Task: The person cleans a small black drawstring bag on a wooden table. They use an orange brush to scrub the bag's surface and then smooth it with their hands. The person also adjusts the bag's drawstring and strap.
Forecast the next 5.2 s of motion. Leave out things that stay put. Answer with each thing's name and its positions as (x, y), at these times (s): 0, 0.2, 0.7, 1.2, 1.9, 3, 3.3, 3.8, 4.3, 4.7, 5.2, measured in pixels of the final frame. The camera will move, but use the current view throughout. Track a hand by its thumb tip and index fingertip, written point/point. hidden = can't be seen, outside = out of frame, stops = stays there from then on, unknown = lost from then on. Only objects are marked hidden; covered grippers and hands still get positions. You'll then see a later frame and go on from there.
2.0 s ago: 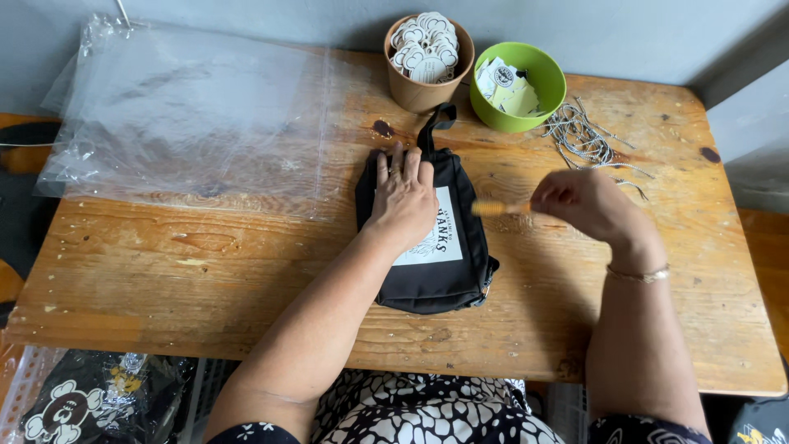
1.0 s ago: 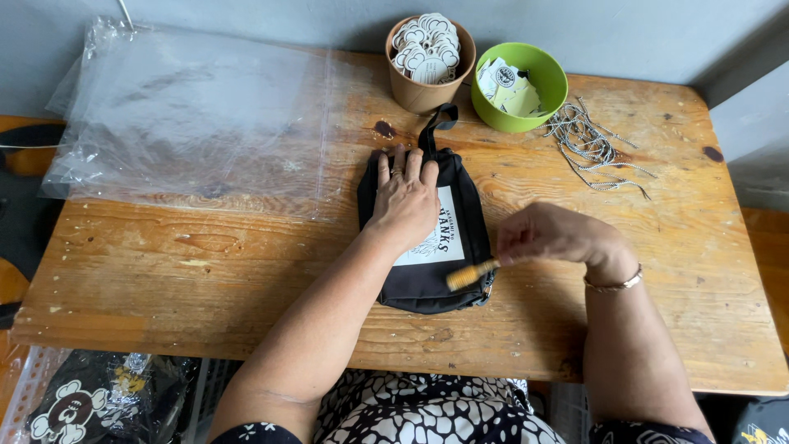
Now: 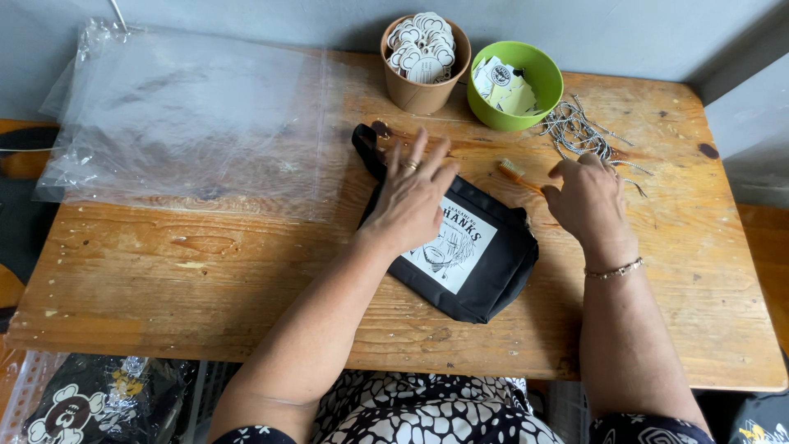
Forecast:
black pouch with white printed patch: (451, 242) (442, 248) (464, 259) (452, 284) (451, 285) (454, 293) (451, 295) (445, 296) (445, 293) (445, 298) (444, 301)
left hand: (436, 207)/(453, 168) (448, 202)/(435, 183) (471, 208)/(436, 178) (489, 217)/(491, 198) (476, 213)/(472, 208) (488, 220)/(481, 218) (491, 225)/(487, 221) (476, 221)/(470, 222) (475, 191)/(471, 192) (483, 217)/(479, 197) (468, 209)/(452, 186)
right hand: (548, 191)/(553, 177) (499, 237)/(520, 212) (516, 220)/(524, 184) (488, 236)/(491, 197) (486, 238)/(496, 206) (504, 231)/(504, 212) (500, 225)/(497, 199) (499, 217)/(489, 214) (485, 214)/(480, 206) (501, 211)/(495, 198) (478, 237)/(466, 219)

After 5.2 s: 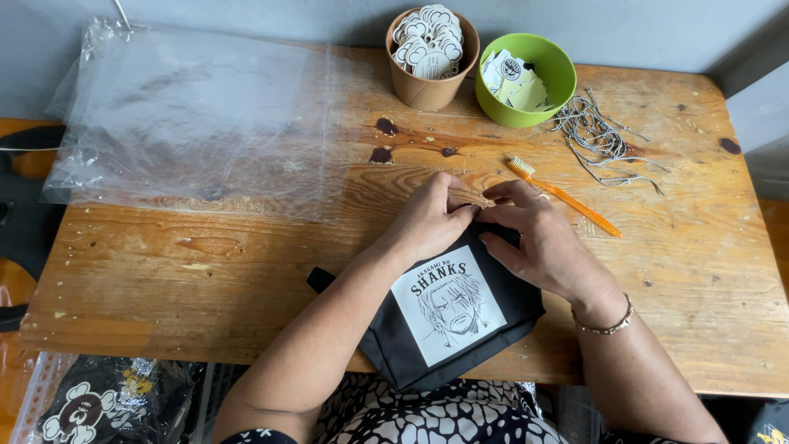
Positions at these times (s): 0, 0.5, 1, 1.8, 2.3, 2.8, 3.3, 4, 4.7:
black pouch with white printed patch: (450, 303) (454, 299) (454, 294) (458, 294) (461, 293) (458, 291) (458, 290) (455, 276) (457, 253)
left hand: (475, 209)/(459, 185) (470, 209)/(463, 172) (469, 204)/(478, 188) (470, 224)/(468, 216) (479, 234)/(475, 208) (474, 216)/(468, 203) (465, 215)/(458, 212) (449, 198)/(443, 204) (430, 195)/(432, 185)
right hand: (485, 239)/(473, 220) (474, 221)/(473, 224) (467, 225)/(472, 209) (486, 209)/(487, 204) (480, 204)/(479, 199) (473, 205)/(475, 198) (470, 202)/(471, 196) (502, 256)/(511, 197) (513, 205)/(513, 181)

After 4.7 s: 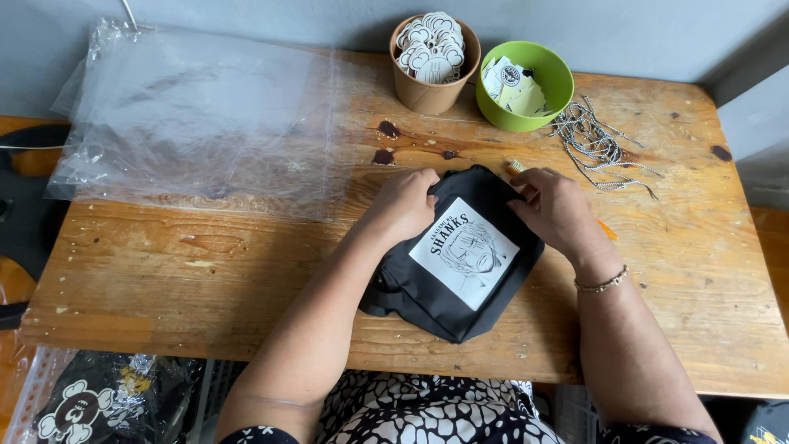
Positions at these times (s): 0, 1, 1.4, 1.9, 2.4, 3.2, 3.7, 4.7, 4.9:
black pouch with white printed patch: (459, 253) (473, 249) (465, 247) (470, 246) (470, 245) (471, 245) stops
orange toothbrush: (562, 201) (562, 201) (562, 201) (559, 195) (501, 214) (618, 199) (571, 199) stops
left hand: (433, 195)/(435, 185) (475, 199)/(460, 167) (488, 219)/(464, 183) (500, 203)/(463, 163) (436, 164)/(445, 141) (486, 188)/(459, 160) (533, 254)/(474, 189) (443, 200)/(408, 179) (440, 202)/(409, 182)
right hand: (514, 207)/(514, 182) (546, 196)/(557, 165) (474, 196)/(502, 160) (563, 197)/(563, 190) (503, 220)/(499, 205) (614, 203)/(614, 195) (570, 190)/(575, 181) (539, 216)/(549, 202) (537, 218)/(549, 203)

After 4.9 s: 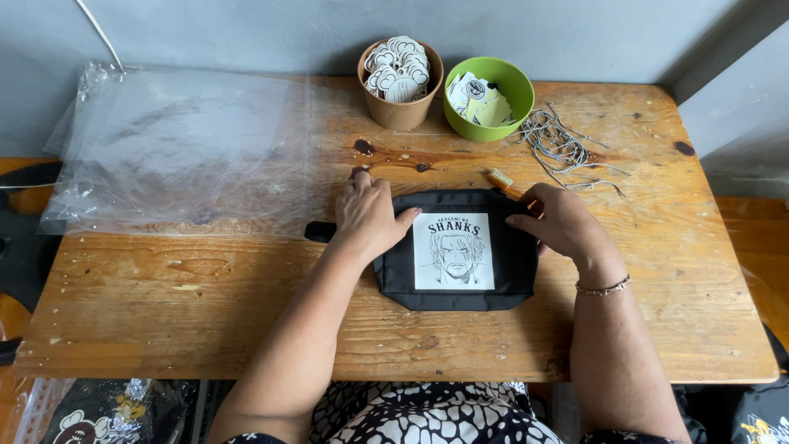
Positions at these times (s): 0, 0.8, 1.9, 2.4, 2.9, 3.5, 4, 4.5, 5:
black pouch with white printed patch: (452, 249) (468, 256) (457, 233) (445, 228) (443, 230) (440, 221) (440, 211) (445, 215) (441, 221)
left hand: (414, 214)/(385, 197) (385, 254)/(386, 217) (337, 168)/(331, 156) (427, 229)/(432, 185) (450, 214)/(435, 186) (449, 210)/(424, 163) (436, 201)/(413, 156) (425, 190)/(414, 152) (420, 183)/(426, 156)
right hand: (509, 223)/(521, 208) (520, 223)/(534, 210) (518, 222)/(531, 209) (404, 261)/(435, 200) (470, 254)/(515, 198) (466, 249)/(492, 197) (394, 271)/(414, 207) (399, 277)/(412, 212) (401, 272)/(397, 229)

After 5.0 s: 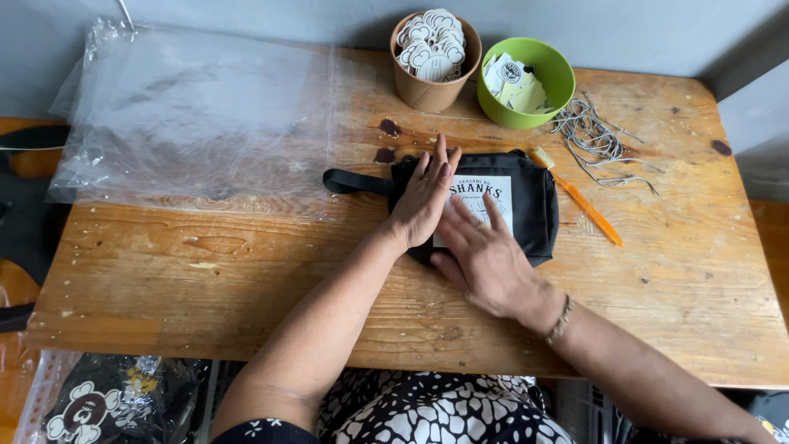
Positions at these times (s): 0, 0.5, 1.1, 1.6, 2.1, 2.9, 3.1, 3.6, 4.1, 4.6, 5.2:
left hand: (455, 170)/(458, 140) (490, 209)/(489, 167) (500, 278)/(488, 211) (535, 292)/(488, 221) (524, 295)/(481, 221) (410, 177)/(405, 177) (410, 174)/(400, 171) (422, 173)/(403, 161) (430, 159)/(410, 156) (428, 186)/(443, 146) (436, 185)/(429, 152)
right hand: (429, 261)/(427, 216) (489, 256)/(479, 247) (431, 250)/(416, 218) (419, 233)/(414, 189) (412, 237)/(399, 197) (460, 182)/(454, 182) (456, 185)/(451, 183) (447, 193)/(450, 185) (443, 196)/(449, 185) (442, 198)/(432, 152) (453, 222)/(478, 175)

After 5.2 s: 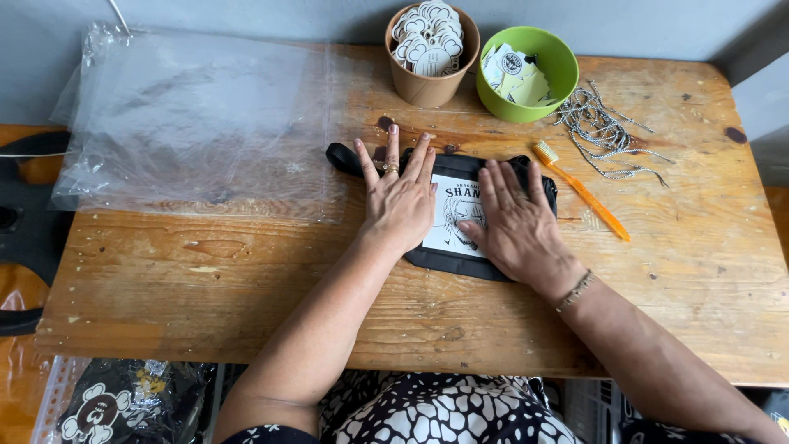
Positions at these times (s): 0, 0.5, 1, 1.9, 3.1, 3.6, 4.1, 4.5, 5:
black pouch with white printed patch: (472, 215) (469, 211) (469, 208) (462, 199) (457, 205) (444, 214) stops
left hand: (435, 183)/(428, 149) (436, 191)/(441, 160) (441, 185)/(440, 157) (481, 207)/(467, 169) (479, 218)/(461, 177) (488, 222)/(460, 169) (490, 221)/(467, 170) (491, 223)/(468, 170) (489, 224)/(460, 171)
right hand: (453, 220)/(478, 172) (439, 229)/(446, 175) (476, 243)/(503, 197) (433, 280)/(456, 213) (469, 248)/(495, 208) (509, 182)/(519, 161) (510, 190)/(526, 193) (516, 205)/(522, 209) (478, 206)/(495, 173)

